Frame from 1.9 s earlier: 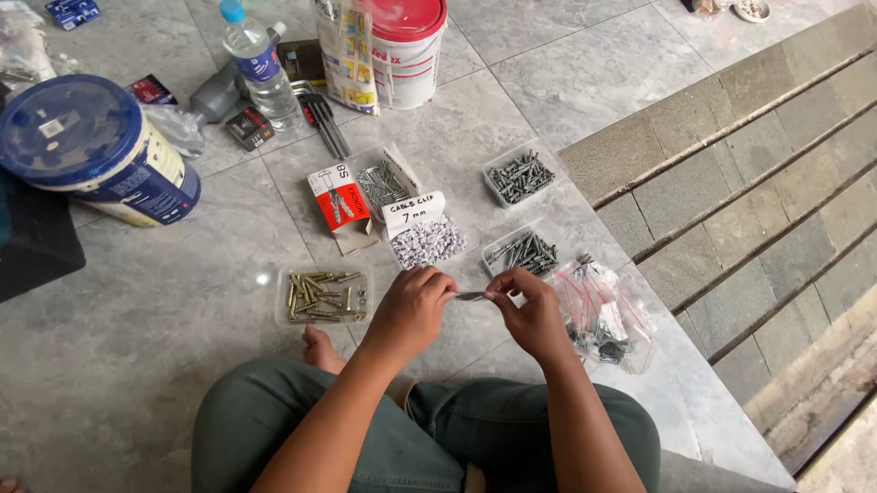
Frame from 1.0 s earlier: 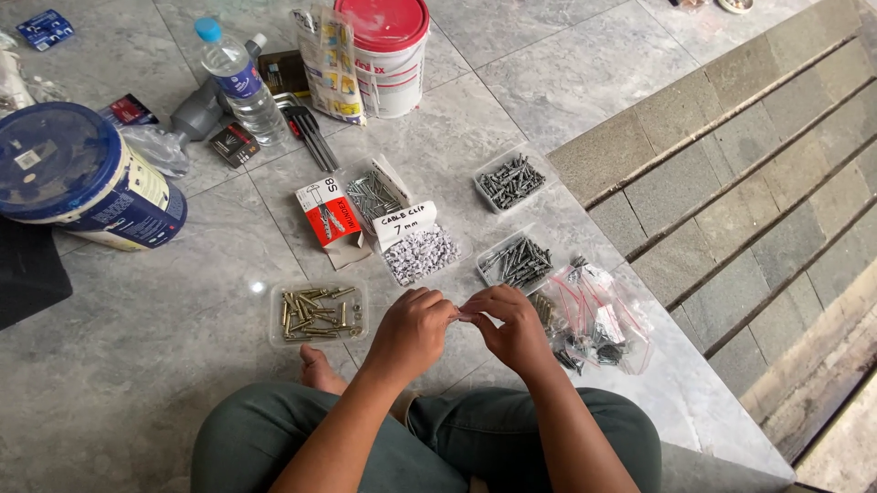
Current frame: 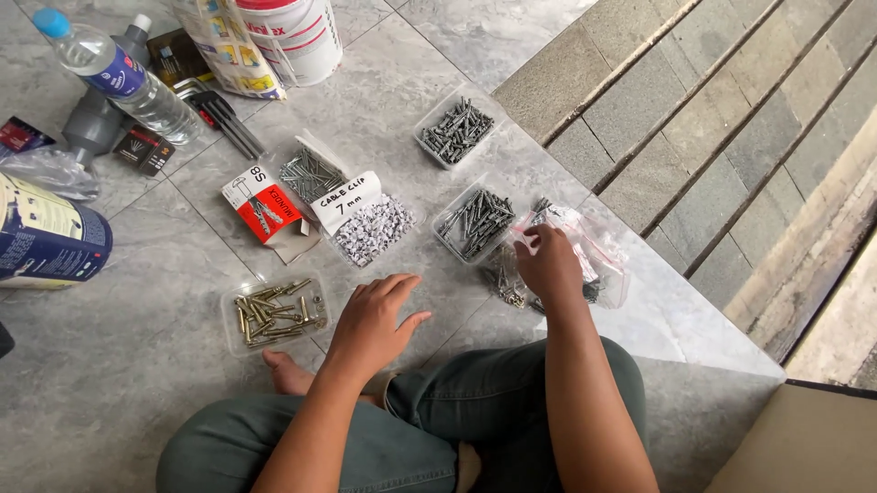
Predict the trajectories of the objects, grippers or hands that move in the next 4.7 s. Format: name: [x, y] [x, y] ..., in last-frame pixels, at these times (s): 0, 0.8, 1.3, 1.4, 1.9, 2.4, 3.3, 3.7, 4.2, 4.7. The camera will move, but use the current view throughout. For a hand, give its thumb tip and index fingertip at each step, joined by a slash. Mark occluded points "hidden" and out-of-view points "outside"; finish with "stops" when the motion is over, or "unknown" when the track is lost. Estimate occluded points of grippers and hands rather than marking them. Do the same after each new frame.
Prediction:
metal screw: hidden hidden [407, 248] [399, 245] [398, 247] [389, 254] [396, 251] [395, 255] stops
left hand: [426, 313]/[420, 278] [403, 285]/[401, 270] [408, 265]/[403, 243] [402, 257]/[411, 252] [399, 255]/[404, 250] [396, 250]/[397, 282] [406, 260]/[396, 266] [408, 259]/[396, 261] [398, 251]/[407, 294] [395, 253]/[403, 292]
right hand: [516, 250]/[526, 240] [471, 246]/[473, 240] [432, 261]/[426, 246] [422, 257]/[417, 246] [423, 249]/[416, 254] [414, 249]/[416, 261] [428, 245]/[419, 266] [424, 246]/[425, 269] [411, 253]/[419, 268] [405, 257]/[416, 268]

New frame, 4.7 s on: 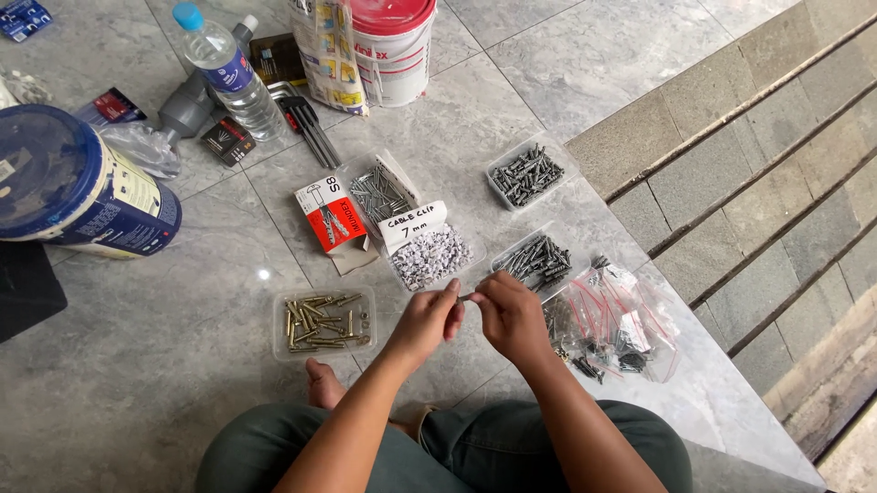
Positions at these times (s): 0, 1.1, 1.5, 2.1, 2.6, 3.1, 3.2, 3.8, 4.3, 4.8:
metal screw: [471, 296] [464, 294] [471, 322] [467, 330] stops
grey wall plug: [463, 299] [447, 295] [438, 318] [438, 329] hidden hidden hidden hidden hidden hidden
metal screw: hidden hidden hidden hidden hidden [496, 268] [473, 281] [481, 284] [482, 291] [480, 292]
grey wall plug: hidden hidden hidden hidden hidden [487, 261] [466, 274] [472, 285] [474, 291] [471, 292]
left hand: [458, 283]/[459, 323] [444, 279]/[440, 317] [439, 320]/[434, 323] [436, 330]/[430, 327] [451, 329]/[438, 324] [473, 289]/[471, 274] [478, 285]/[476, 269] [474, 291]/[476, 277] [467, 280]/[475, 313] [477, 289]/[467, 285]
right hand: [470, 290]/[477, 302] [466, 292]/[471, 295] [475, 322]/[475, 321] [470, 323]/[474, 321] [513, 284]/[500, 281] [497, 278]/[501, 253] [478, 296]/[482, 268] [482, 282]/[479, 280] [489, 281]/[484, 292] [483, 286]/[480, 296]

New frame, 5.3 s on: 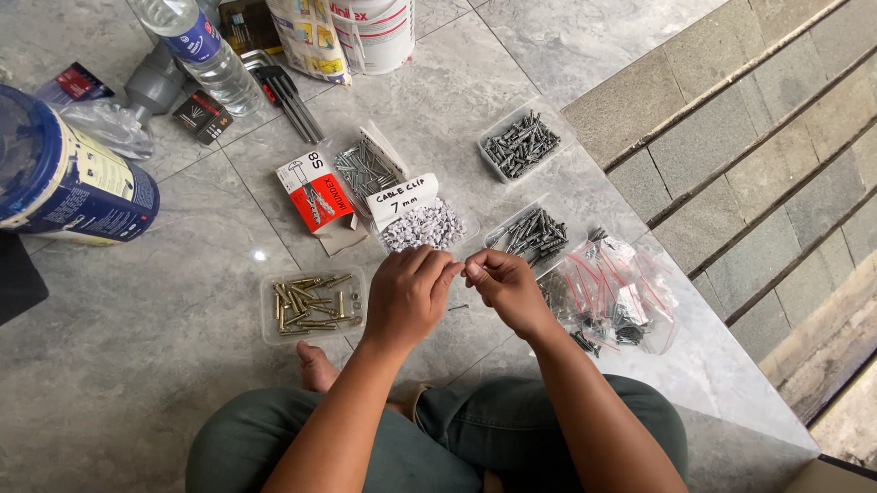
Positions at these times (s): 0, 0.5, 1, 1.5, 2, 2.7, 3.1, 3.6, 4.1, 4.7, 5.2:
metal screw: [463, 267] [463, 269] [458, 271] [463, 270] [453, 300] [453, 310] [460, 302] stops
grey wall plug: [456, 266] [450, 269] [446, 271] hidden hidden [428, 311] hidden hidden hidden hidden hidden
metal screw: hidden hidden hidden hidden hidden hidden hidden hidden [488, 241] [471, 262] [477, 271]
grey wall plug: hidden hidden hidden hidden hidden hidden hidden hidden [474, 244] [460, 265] [468, 272]
left hand: [460, 263]/[451, 266] [440, 257]/[435, 287] [446, 258]/[430, 295] [431, 257]/[419, 292] [424, 303]/[420, 304] [420, 315]/[417, 303] [445, 310]/[435, 301] [456, 311]/[444, 305] [469, 287]/[460, 261] [465, 268]/[465, 261] [459, 268]/[462, 293]
right hand: [470, 265]/[464, 277] [464, 265]/[464, 267] [462, 265]/[462, 269] [465, 270]/[464, 269] [458, 304]/[458, 302] [458, 310]/[462, 302] [504, 255]/[498, 245] [522, 255]/[522, 245] [488, 243]/[489, 235] [474, 259]/[474, 259] [474, 259]/[475, 269]

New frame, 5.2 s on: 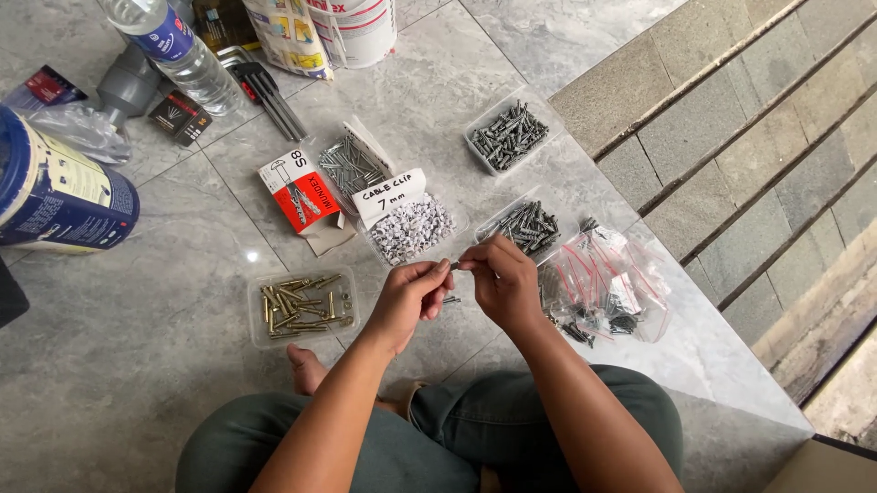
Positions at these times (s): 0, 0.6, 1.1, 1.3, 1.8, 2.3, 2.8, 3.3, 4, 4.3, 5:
metal screw: [465, 264] [453, 263] [453, 262] [454, 266] [454, 262] [453, 261] [456, 262] [457, 258] [450, 260] [451, 270] [445, 277]
grey wall plug: [455, 266] [445, 266] [444, 267] [444, 267] hidden hidden hidden [448, 259] [438, 259] [438, 269] [413, 276]
left hand: [446, 262]/[450, 288] [436, 256]/[442, 293] [446, 263]/[437, 275] [434, 258]/[438, 292] [451, 263]/[439, 274] [450, 262]/[440, 271] [452, 264]/[438, 272] [449, 259]/[443, 264] [423, 251]/[425, 283] [430, 261]/[423, 291] [411, 282]/[412, 275]
right hand: [461, 253]/[462, 262] [453, 254]/[456, 262] [455, 253]/[455, 266] [456, 254]/[456, 266] [457, 253]/[457, 261] [457, 253]/[454, 266] [460, 255]/[455, 267] [462, 251]/[463, 257] [454, 251]/[459, 257] [455, 265]/[461, 271] [449, 283]/[447, 279]

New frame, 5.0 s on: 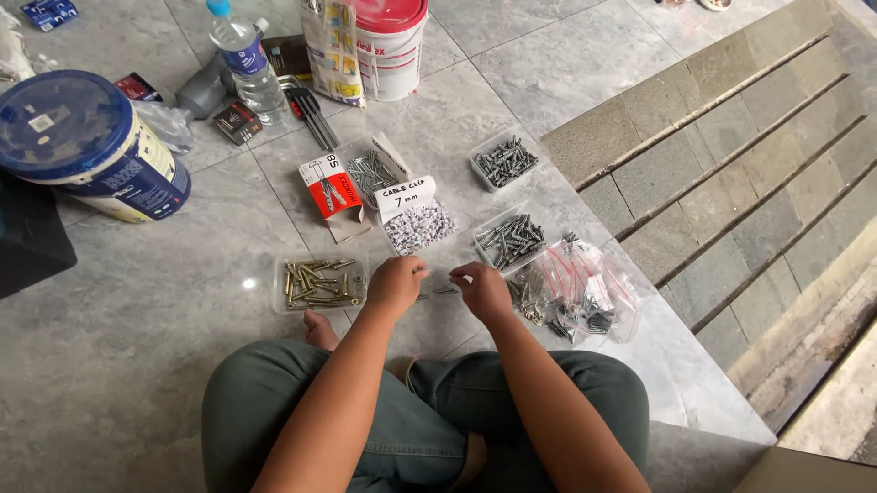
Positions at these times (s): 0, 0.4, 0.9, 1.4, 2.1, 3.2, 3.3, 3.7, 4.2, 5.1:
metal screw: [451, 275] [449, 288] [449, 294] hidden hidden hidden hidden hidden hidden hidden
grey wall plug: [423, 271] [422, 295] [427, 295] hidden hidden hidden hidden hidden hidden hidden
metal screw: hidden hidden hidden hidden [459, 249] [479, 264] [473, 257] [468, 254] [460, 257] [461, 260]
grey wall plug: hidden hidden hidden hidden [455, 242] [469, 262] [461, 256] [459, 253] [453, 255] [452, 258]
left hand: [422, 275]/[422, 271] [417, 290]/[416, 289] [420, 298]/[420, 288] [444, 292]/[435, 282] [463, 248]/[461, 232] [471, 266]/[471, 256] [468, 262]/[465, 254] [464, 251]/[458, 259] [455, 257]/[450, 258] [456, 249]/[452, 277]
right hand: [454, 280]/[452, 277] [451, 290]/[450, 286] [449, 301]/[448, 290] [509, 259]/[511, 255] [462, 257]/[462, 242] [483, 265]/[478, 261] [481, 260]/[476, 256] [474, 247]/[473, 252] [467, 252]/[462, 257] [467, 252]/[467, 256]

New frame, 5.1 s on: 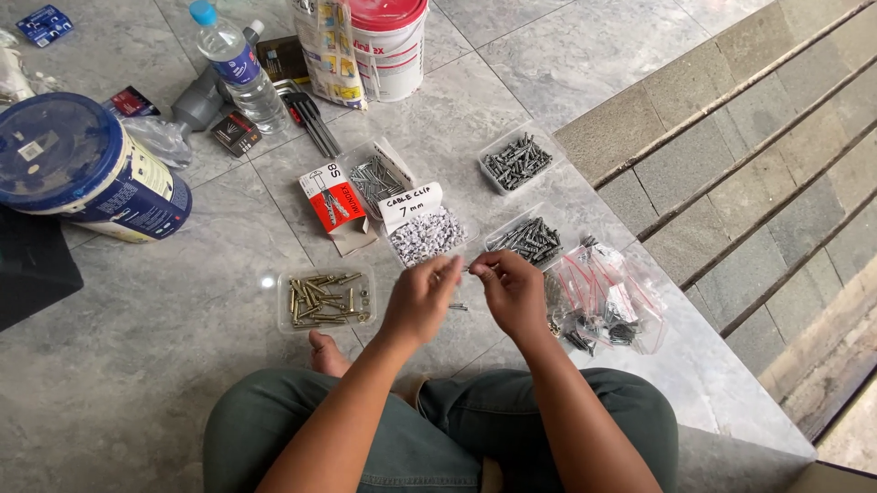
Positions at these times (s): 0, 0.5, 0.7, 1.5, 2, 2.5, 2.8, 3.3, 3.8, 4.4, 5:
metal screw: [467, 270] [471, 263] [467, 271] [461, 285] [435, 276] [441, 287] [445, 294] [452, 307] [454, 293] [454, 293] hidden
grey wall plug: [458, 270] [457, 263] [458, 270] [425, 269] hidden hidden hidden hidden hidden hidden hidden
left hand: [461, 262]/[459, 290] [460, 261]/[454, 269] [457, 258]/[446, 287] [428, 274]/[427, 275] [411, 293]/[411, 300] [430, 297]/[425, 281] [446, 306]/[446, 293] [423, 320]/[421, 300] [411, 311]/[415, 301] [441, 310]/[434, 292] [467, 273]/[466, 267]
right hand: [473, 263]/[474, 267] [484, 258]/[478, 268] [475, 262]/[473, 270] [469, 286]/[466, 281] [468, 319]/[469, 317] [465, 316]/[469, 311] [468, 322]/[473, 311] [464, 321]/[462, 304] [491, 279]/[495, 271] [503, 273]/[505, 273] [470, 266]/[475, 258]

